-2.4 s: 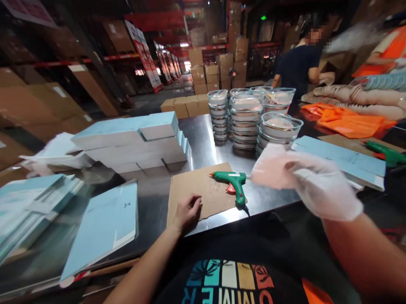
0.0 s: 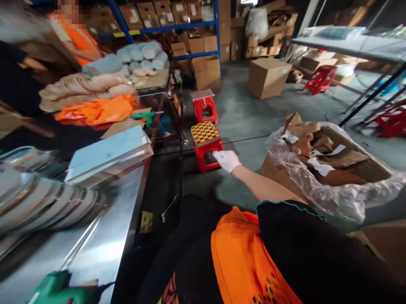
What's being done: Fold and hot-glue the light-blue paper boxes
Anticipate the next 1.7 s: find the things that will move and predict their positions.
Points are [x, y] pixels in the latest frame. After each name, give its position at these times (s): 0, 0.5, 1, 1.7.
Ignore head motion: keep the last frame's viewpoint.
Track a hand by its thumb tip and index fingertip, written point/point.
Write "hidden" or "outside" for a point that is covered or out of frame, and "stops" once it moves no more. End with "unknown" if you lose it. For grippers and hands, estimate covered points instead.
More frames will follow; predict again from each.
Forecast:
green hot glue gun: [56, 290] [56, 290] [56, 290] [14, 302]

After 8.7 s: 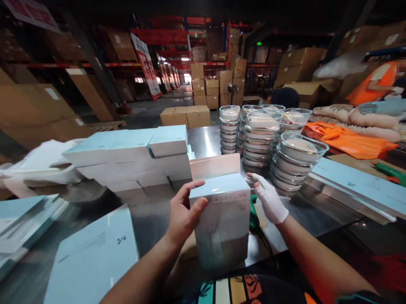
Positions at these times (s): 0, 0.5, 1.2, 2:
light-blue paper box: [221, 215] [229, 221] [231, 211] [230, 214]
left hand: [208, 196]/[204, 185] [217, 216]/[202, 197] [220, 240]/[226, 210] [221, 247]/[233, 206]

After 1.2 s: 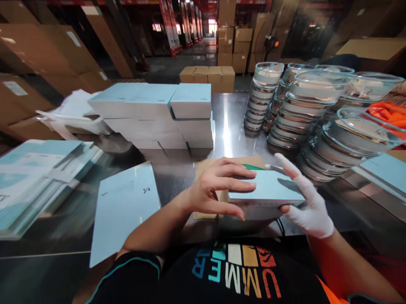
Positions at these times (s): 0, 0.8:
left hand: [248, 221]/[258, 192] [245, 226]/[267, 189]
right hand: [279, 205]/[281, 171] [275, 204]/[271, 184]

